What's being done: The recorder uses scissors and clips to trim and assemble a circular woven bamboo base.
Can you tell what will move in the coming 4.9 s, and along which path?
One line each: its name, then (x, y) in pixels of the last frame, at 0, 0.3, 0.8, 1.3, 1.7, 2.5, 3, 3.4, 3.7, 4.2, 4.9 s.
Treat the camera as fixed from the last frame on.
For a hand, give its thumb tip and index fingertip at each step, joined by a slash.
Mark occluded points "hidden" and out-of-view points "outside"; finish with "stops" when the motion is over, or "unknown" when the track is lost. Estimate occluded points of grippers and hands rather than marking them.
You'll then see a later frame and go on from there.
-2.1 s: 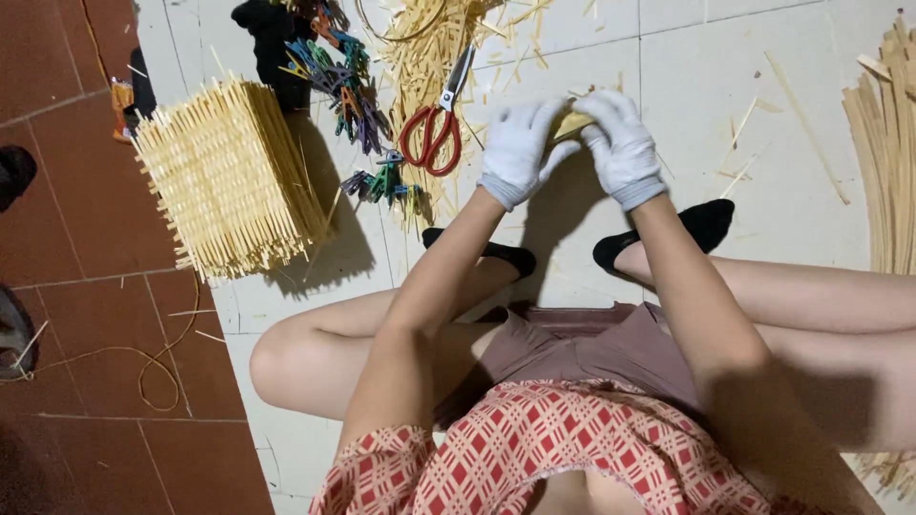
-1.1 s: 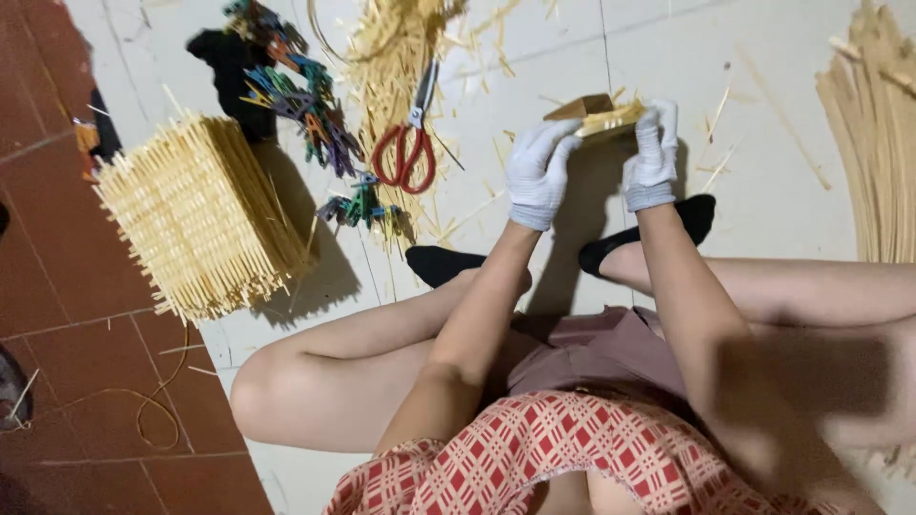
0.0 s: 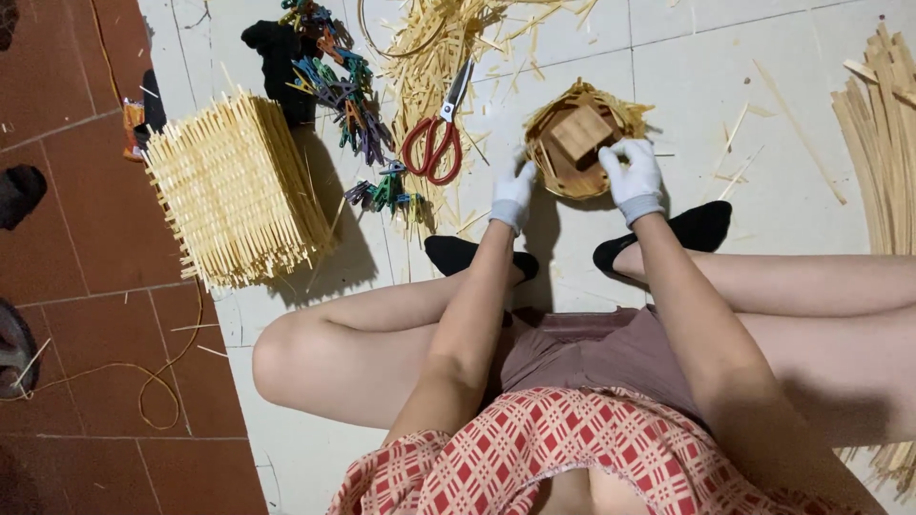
round woven bamboo base: (581, 146) (578, 147) (591, 18) (581, 9) (549, 131) (582, 143) (601, 183) (591, 187) (600, 179) (593, 182) (591, 178)
wooden disc mold with block handle: (580, 140) (567, 146) (605, 33) (594, 21) (542, 132) (581, 138) (590, 174) (578, 174) (582, 174) (579, 171) (578, 167)
red-handled scissors: (441, 124) (441, 124) (441, 124) (441, 124) (431, 140) (468, 180) (531, 213) (561, 212) (544, 226) (545, 227) (565, 213)
left hand: (529, 160)/(520, 142) (494, 184)/(466, 151) (487, 197)/(448, 156) (486, 189)/(446, 149) (474, 186)/(449, 156) (462, 225)/(455, 212) (516, 232)/(504, 225) (541, 225)/(532, 217) (526, 242)/(519, 237) (536, 239)/(527, 239) (552, 227)/(542, 218)
right hand: (604, 149)/(609, 158) (553, 169)/(584, 114) (560, 88)/(616, 13) (554, 79)/outside (541, 155)/(554, 100) (617, 181)/(615, 173) (631, 182)/(618, 154) (623, 191)/(592, 169) (613, 198)/(627, 130) (608, 196)/(619, 145) (607, 190)/(609, 134)

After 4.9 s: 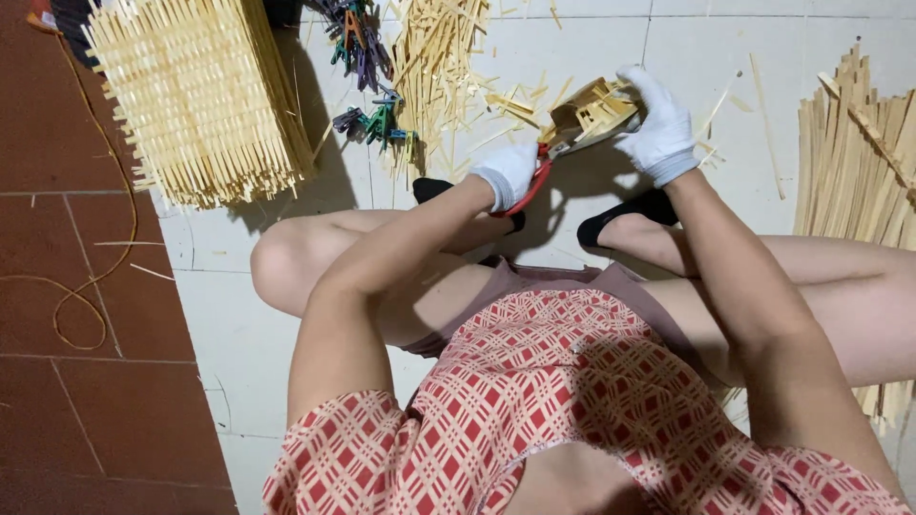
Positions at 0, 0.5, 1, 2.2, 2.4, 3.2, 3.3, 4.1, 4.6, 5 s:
round woven bamboo base: (594, 122) (591, 127) (577, 130) (580, 138) (593, 130) (588, 142) (589, 142) (602, 131) stops
wooden disc mold with block handle: (584, 107) (575, 113) (571, 108) (567, 121) (586, 114) (579, 128) (574, 128) (589, 117) stops
red-handled scissors: (548, 157) (543, 164) (532, 167) (526, 174) (523, 175) (525, 176) (538, 172) (532, 171) (533, 175) (543, 172)
left hand: (538, 168)/(528, 158) (528, 181)/(520, 170) (515, 184)/(508, 181) (512, 190)/(501, 190) (509, 190)/(498, 188) (515, 189)/(505, 177) (527, 185)/(522, 172) (520, 183)/(512, 186) (516, 188)/(514, 184) (525, 188)/(514, 185)
right hand: (606, 138)/(625, 77) (591, 149)/(620, 85) (590, 149)/(608, 88) (587, 154)/(608, 102) (594, 154)/(619, 96) (595, 159)/(616, 111) (589, 156)/(614, 113) (606, 152)/(636, 98) (603, 154)/(627, 114) (606, 151)/(630, 115)

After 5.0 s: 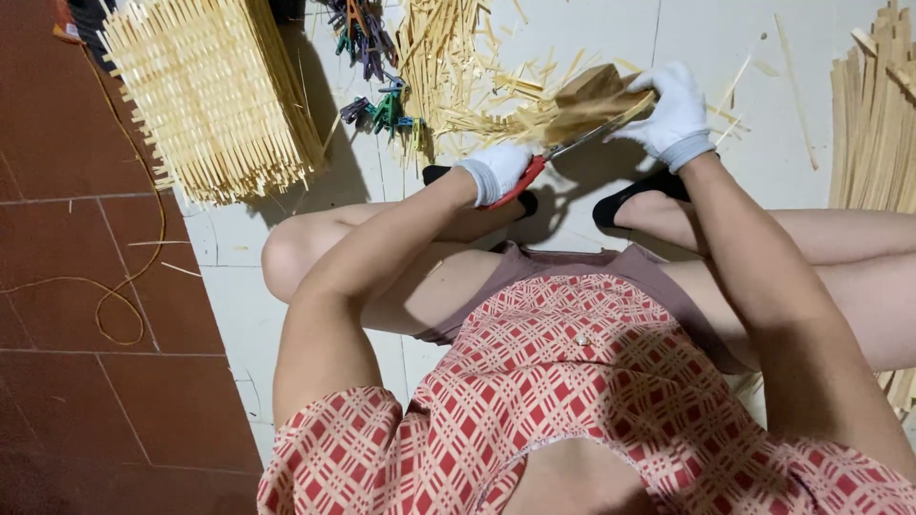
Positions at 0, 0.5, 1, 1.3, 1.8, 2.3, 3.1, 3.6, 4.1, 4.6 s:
round woven bamboo base: (601, 116) (601, 119) (599, 120) (635, 78) (638, 93) (624, 110) (666, 72) (901, 33) (773, 43) (601, 86)
wooden disc mold with block handle: (594, 96) (594, 102) (591, 103) (633, 68) (634, 80) (618, 93) (667, 76) (890, 56) (766, 50) (595, 92)
red-handled scissors: (544, 159) (549, 155) (544, 156) (513, 134) (527, 147) (563, 154) (445, 96) (443, 104) stops
bunch of bamboo trimmings: (501, 117) (501, 117) (501, 117) (501, 117) (501, 117) (501, 117) (445, 44) (462, 42) hidden hidden
left hand: (527, 177)/(517, 174) (538, 161)/(528, 158) (527, 166)/(517, 160) (508, 153)/(500, 150) (509, 179)/(502, 173) (548, 167)/(543, 161) (443, 128)/(430, 120) (468, 103)/(455, 89) unknown
right hand: (611, 131)/(633, 91) (608, 132)/(628, 89) (600, 137)/(621, 92) (624, 119)/(652, 79) (630, 115)/(659, 75) (616, 132)/(659, 76) (750, 49)/(754, 58) outside (841, 3)/outside (662, 49)/(648, 46)

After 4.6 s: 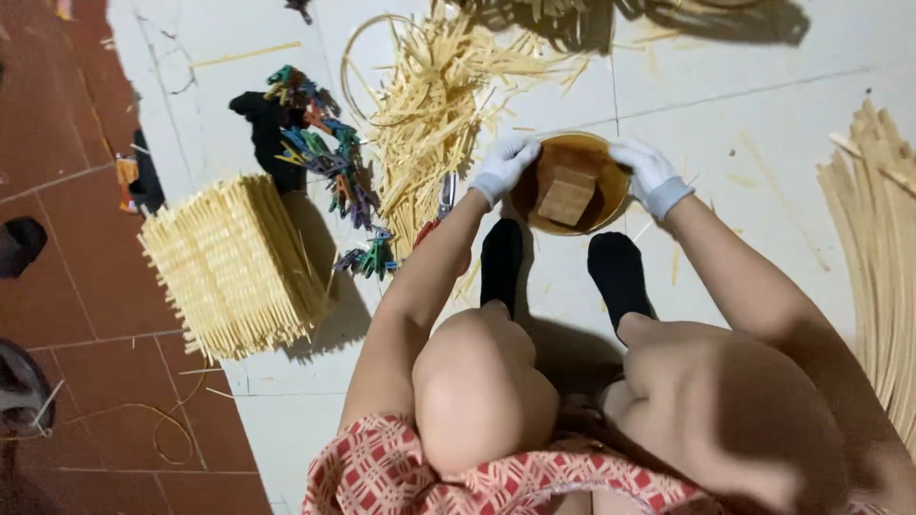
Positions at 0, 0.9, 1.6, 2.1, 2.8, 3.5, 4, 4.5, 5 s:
round woven bamboo base: (571, 183) (569, 196) (564, 198) (562, 198) (558, 198) (556, 202) (558, 185) (556, 202) (556, 183)
wooden disc mold with block handle: (570, 186) (568, 194) (567, 184) (533, 114) (469, 81) stops
left hand: (537, 147)/(540, 147) (547, 147)/(545, 172) (551, 219)/(581, 182) (542, 137)/(502, 92) (550, 149)/(548, 147) (540, 153)/(538, 151) (539, 143)/(539, 139) (536, 154)/(532, 155) (528, 140)/(527, 135)
right hand: (616, 150)/(605, 148) (589, 148)/(589, 162) (585, 148)/(588, 149) (588, 151)/(590, 151) (575, 147)/(572, 149) (584, 172)/(592, 168) (603, 169)/(605, 167) (565, 154)/(567, 154) (609, 179)/(621, 186)

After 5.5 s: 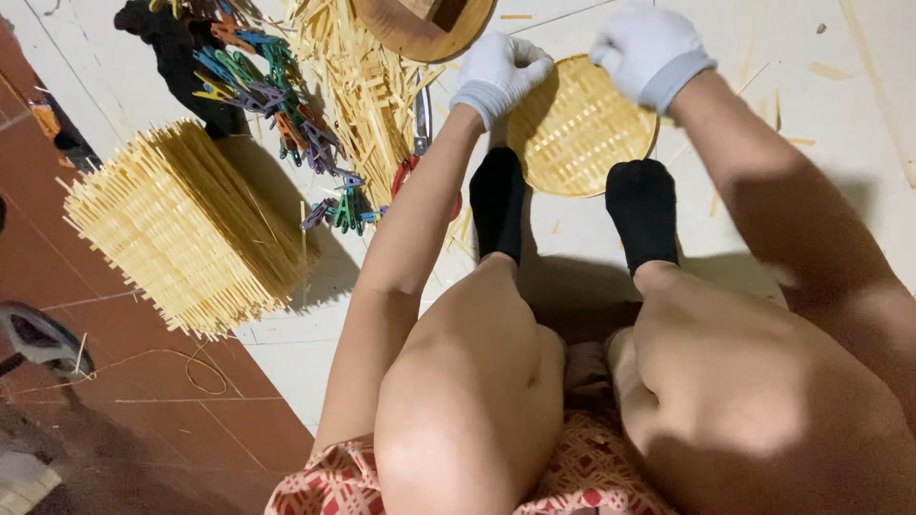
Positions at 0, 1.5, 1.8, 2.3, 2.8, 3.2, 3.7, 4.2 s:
round woven bamboo base: (582, 126) (562, 117) (562, 114) (569, 121) (583, 124) stops
long thin bamboo strip: hidden hidden hidden outside (717, 45) (661, 14) (652, 14) (599, 55)
left hand: (547, 66)/(544, 63) (503, 83)/(505, 69) (503, 88)/(499, 81) (508, 94)/(505, 89) (526, 92)/(522, 85) (525, 106)/(530, 68) (531, 106)/(533, 68) (533, 91)/(532, 74)
right hand: (593, 56)/(598, 54) (744, 25)/(743, 11) outside outside (617, 63)/(614, 63) (565, 63)/(567, 67) (557, 69)/(563, 70) (585, 61)/(596, 44)

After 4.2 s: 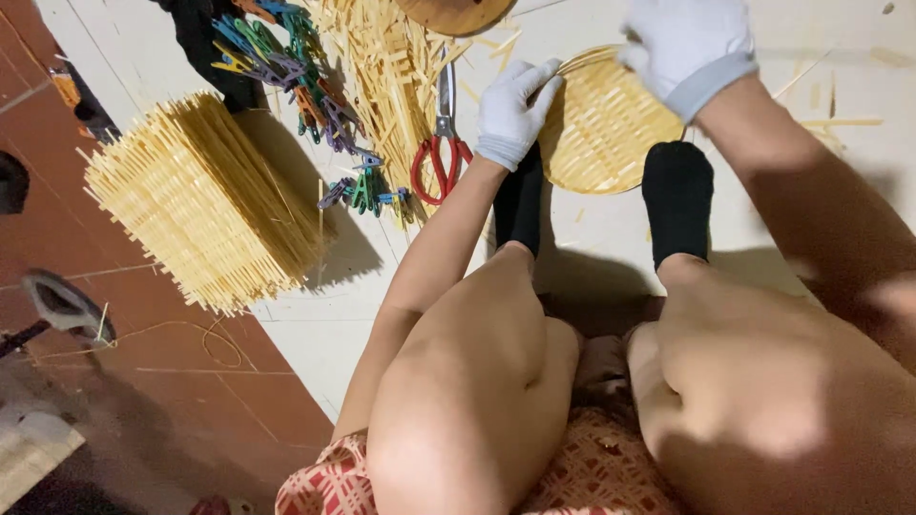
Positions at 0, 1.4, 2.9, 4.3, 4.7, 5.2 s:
round woven bamboo base: (611, 122) (587, 124) (607, 123) (607, 113) stops
long thin bamboo strip: (630, 46) (594, 45) (683, 62) (641, 42) stops
orange clothespin: hidden (285, 95) hidden (561, 181) stops
left hand: (557, 82)/(556, 63) (303, 106)/(270, 104) (636, 43)/(635, 31) (553, 68)/(551, 60) (555, 67)/(551, 61) (566, 62)/(580, 40)
right hand: (614, 51)/(627, 33) (621, 65)/(614, 57) (674, 92)/(684, 43) (630, 47)/(632, 36) (634, 47)/(628, 39) (630, 43)/(638, 33)

